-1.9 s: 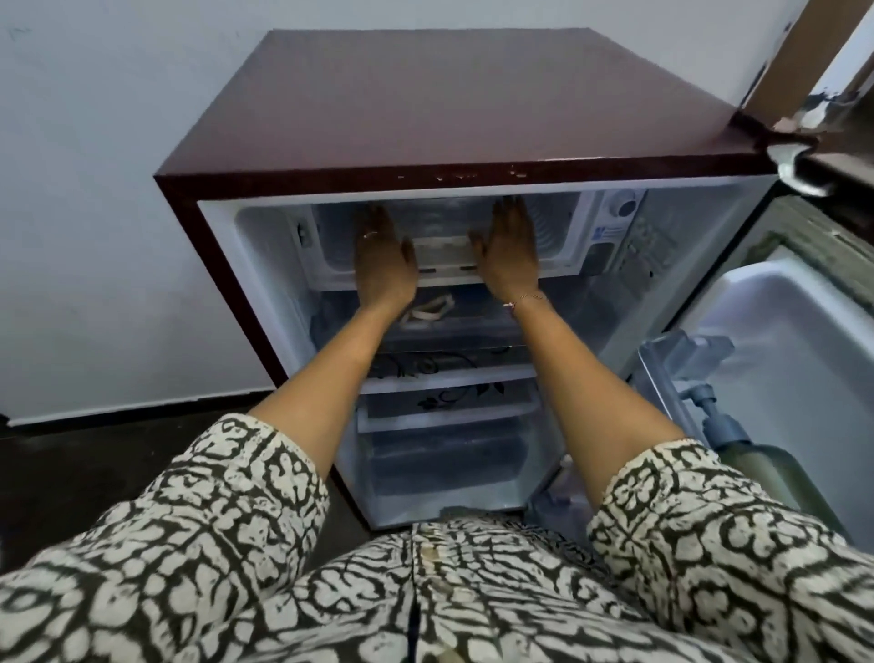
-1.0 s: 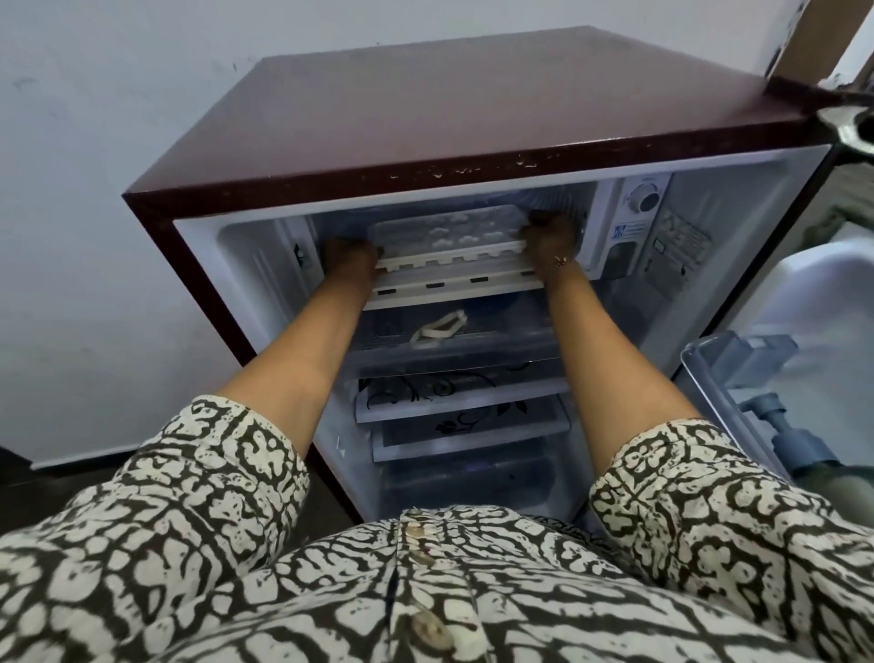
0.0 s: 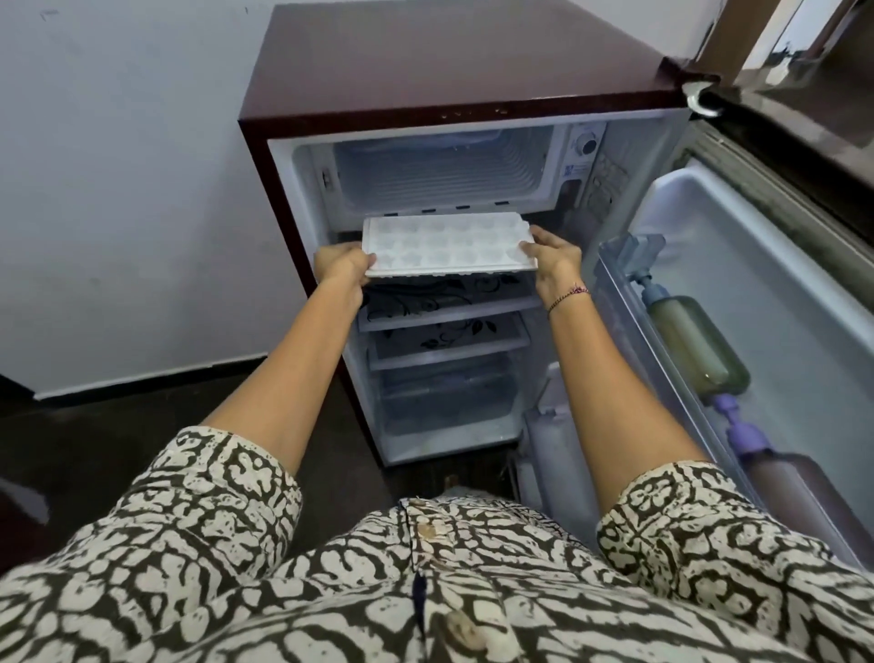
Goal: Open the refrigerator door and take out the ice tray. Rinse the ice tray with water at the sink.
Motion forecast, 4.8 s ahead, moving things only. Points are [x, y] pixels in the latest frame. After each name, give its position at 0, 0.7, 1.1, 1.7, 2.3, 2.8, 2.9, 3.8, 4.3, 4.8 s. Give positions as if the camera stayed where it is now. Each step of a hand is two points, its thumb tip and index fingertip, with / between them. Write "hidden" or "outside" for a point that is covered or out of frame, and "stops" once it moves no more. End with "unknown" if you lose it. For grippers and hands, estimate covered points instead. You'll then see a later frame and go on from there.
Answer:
white plastic ice tray: [448, 243] [447, 368] [470, 458] [483, 641] outside outside outside hidden hidden hidden
left hand: [373, 261]/[365, 251] [360, 379]/[357, 383] [375, 462]/[380, 469] [367, 656]/[374, 642] outside outside outside outside unknown
right hand: [515, 252]/[526, 236] [523, 378]/[534, 359] [565, 469]/[567, 454] outside outside outside outside unknown

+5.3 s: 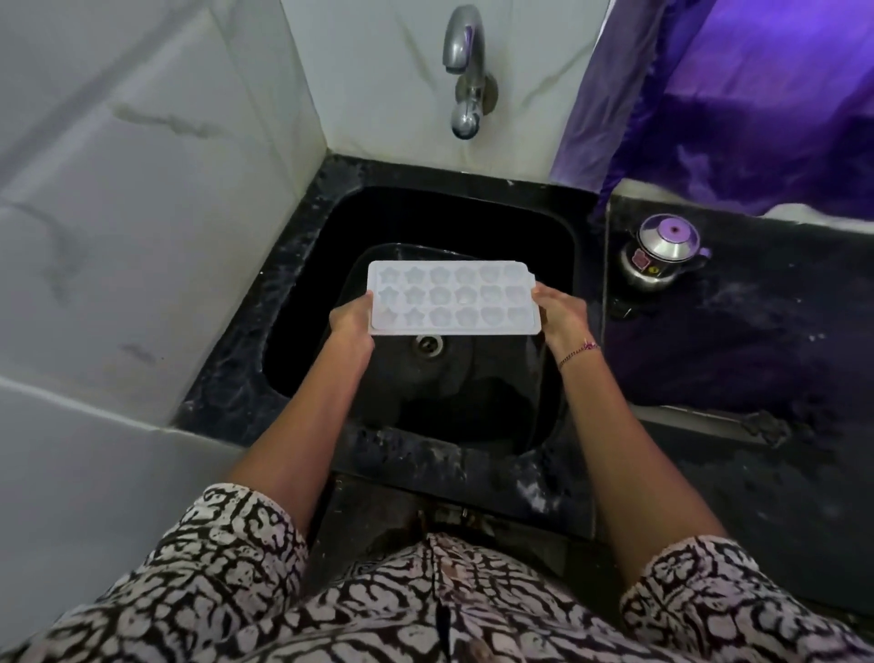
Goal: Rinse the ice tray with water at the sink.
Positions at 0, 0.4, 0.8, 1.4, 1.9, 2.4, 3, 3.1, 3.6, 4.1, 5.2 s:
white plastic ice tray: [453, 298] [465, 272] [458, 242] [441, 236] [427, 196] [380, 177] [387, 183] [394, 187] [402, 200] [385, 196] [388, 174]
left hand: [383, 295]/[379, 305] [396, 281]/[386, 278] [391, 252]/[380, 239] [355, 237]/[364, 231] [358, 190]/[326, 186] [395, 182]/[390, 181] [394, 185]/[396, 185] [395, 185]/[399, 186] [405, 198]/[400, 197] [396, 202]/[382, 192] [396, 176]/[377, 176]
right hand: [525, 295]/[526, 289] [533, 271]/[539, 265] [524, 252]/[537, 242] [514, 259]/[517, 252] [494, 210]/[507, 205] [454, 190]/[461, 188] [459, 104]/[461, 116] [459, 102]/[463, 113] [457, 102]/[461, 113] [461, 128]/[464, 149] [476, 209]/[459, 181]

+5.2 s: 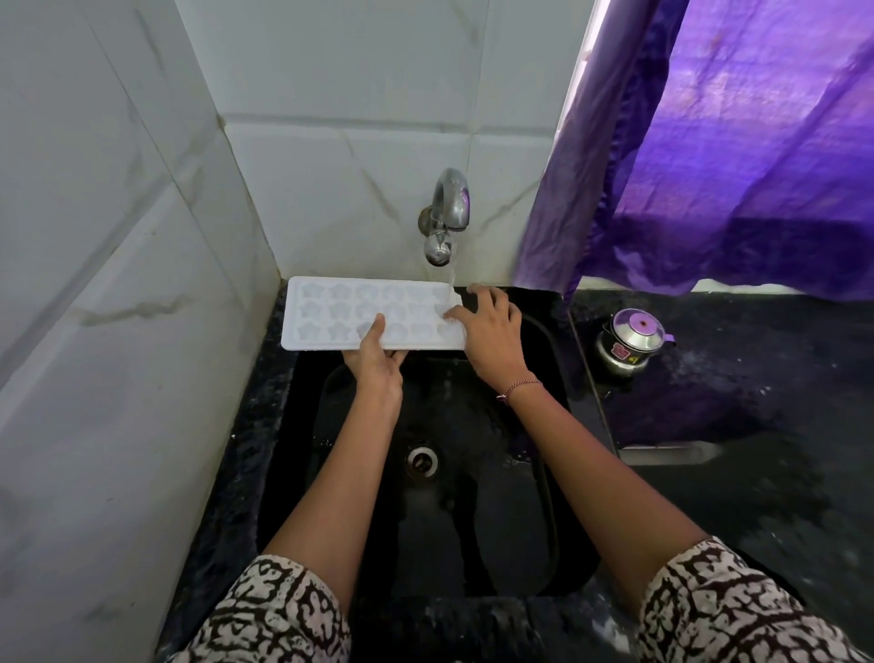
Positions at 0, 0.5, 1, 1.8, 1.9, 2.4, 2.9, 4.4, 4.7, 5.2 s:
white plastic ice tray: [380, 314] [386, 310] [379, 307] [385, 319] [382, 324] [408, 348] [403, 344] [401, 313] stops
left hand: [392, 318]/[367, 317] [398, 312]/[377, 310] [394, 308]/[375, 310] [398, 329]/[364, 324] [395, 336]/[357, 329] [421, 352]/[398, 352] [411, 346]/[391, 347] [386, 312]/[384, 315] stops
right hand: [474, 335]/[451, 310] [470, 326]/[454, 302] [439, 331]/[453, 323] [436, 363]/[447, 344] [435, 360]/[446, 341] [460, 336]/[448, 320] [466, 342]/[444, 321] [448, 344]/[448, 324] [455, 342]/[448, 328] [468, 345]/[449, 327]

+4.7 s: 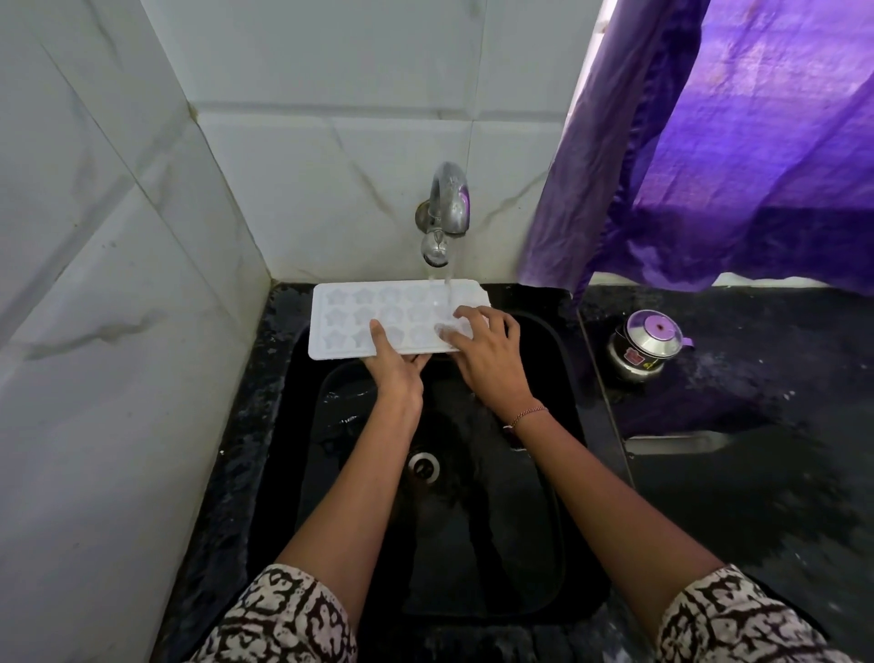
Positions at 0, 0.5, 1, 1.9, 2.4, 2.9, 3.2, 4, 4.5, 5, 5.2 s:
white plastic ice tray: [400, 319] [397, 319] [374, 329] [412, 357] [419, 346] [423, 331] [429, 328] [420, 320] [404, 326] [401, 328] [384, 339]
left hand: [381, 320]/[382, 321] [381, 319]/[375, 322] [377, 334]/[339, 335] [396, 351]/[386, 352] [402, 338]/[398, 339] [409, 327]/[406, 327] [416, 324]/[413, 322] [405, 317]/[401, 317] [431, 343]/[398, 334] [413, 359]/[380, 341] [396, 357]/[370, 343]
right hand: [456, 351]/[448, 336] [470, 354]/[449, 334] [462, 390]/[453, 364] [460, 347]/[435, 335] [460, 339]/[441, 322] [464, 349]/[444, 336] [474, 348]/[458, 332] [435, 355]/[441, 343] [427, 367]/[420, 342] [422, 407]/[409, 370] [434, 395]/[426, 369]

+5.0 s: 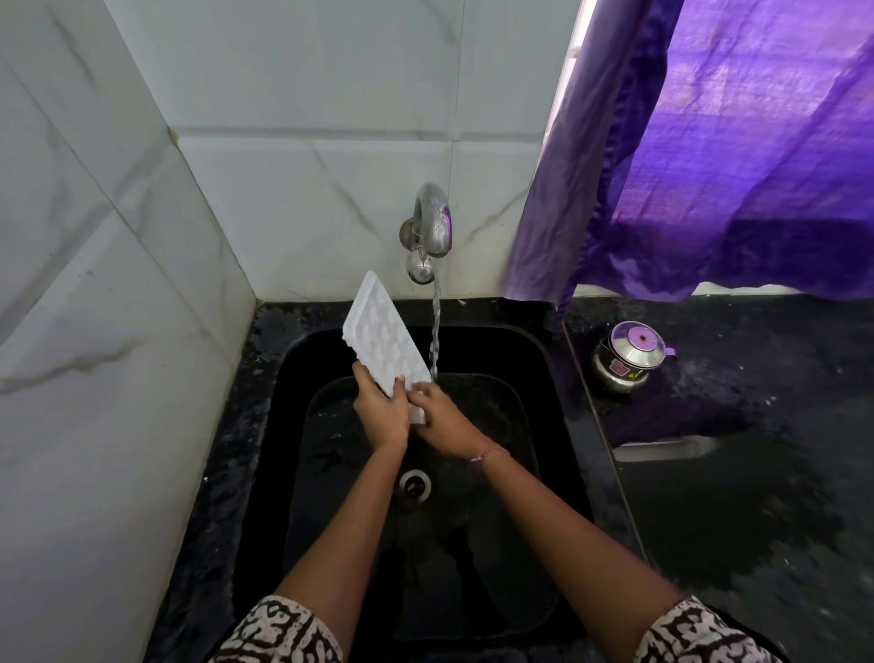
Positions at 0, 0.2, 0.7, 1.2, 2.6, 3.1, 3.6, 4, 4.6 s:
white plastic ice tray: [388, 346] [371, 357] [407, 410] [422, 402] [459, 399] [457, 402] [447, 416] [450, 431] [437, 428]
left hand: [401, 377]/[367, 359] [383, 376]/[356, 362] [395, 406]/[378, 393] [412, 395]/[402, 381] [450, 394]/[443, 371] [447, 390]/[440, 375] [439, 405]/[430, 390] [443, 419]/[434, 401] [427, 420]/[417, 406]
right hand: [410, 425]/[397, 387] [422, 412]/[414, 387] [453, 388]/[435, 380] [465, 385]/[440, 370] [448, 385]/[437, 378] [429, 388]/[432, 383] [452, 383]/[442, 366] [442, 394]/[427, 378] [437, 389]/[440, 382]

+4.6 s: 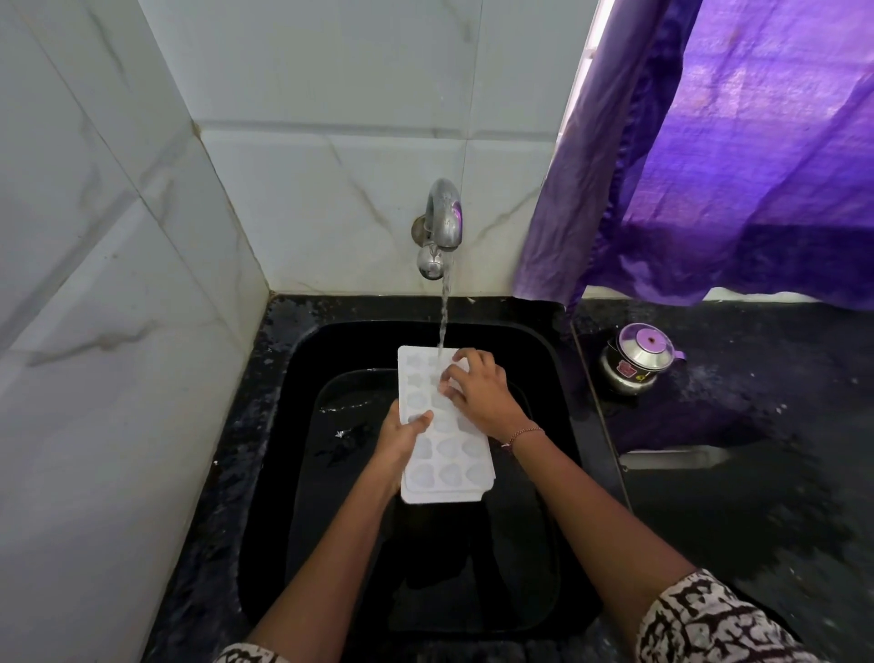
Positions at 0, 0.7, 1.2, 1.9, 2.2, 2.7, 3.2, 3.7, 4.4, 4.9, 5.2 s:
white plastic ice tray: [442, 422] [439, 415] [431, 413] [420, 434] [399, 446] [396, 430] [431, 428] [438, 422] [450, 418] [458, 422] [456, 433]
left hand: [433, 414]/[424, 400] [428, 406]/[420, 391] [422, 405]/[411, 389] [412, 425]/[400, 403] [392, 441]/[380, 401] [388, 424]/[370, 397] [425, 424]/[414, 406] [435, 416]/[422, 398] [446, 410]/[438, 391] [454, 413]/[443, 392] [452, 423]/[442, 403]
right hand: [443, 384]/[447, 377] [437, 383]/[435, 373] [440, 385]/[446, 373] [443, 411]/[458, 382] [459, 430]/[465, 397] [466, 410]/[478, 398] [478, 384]/[454, 366] [481, 376]/[458, 355] [473, 371]/[452, 344] [455, 376]/[444, 343] [451, 369]/[436, 352]

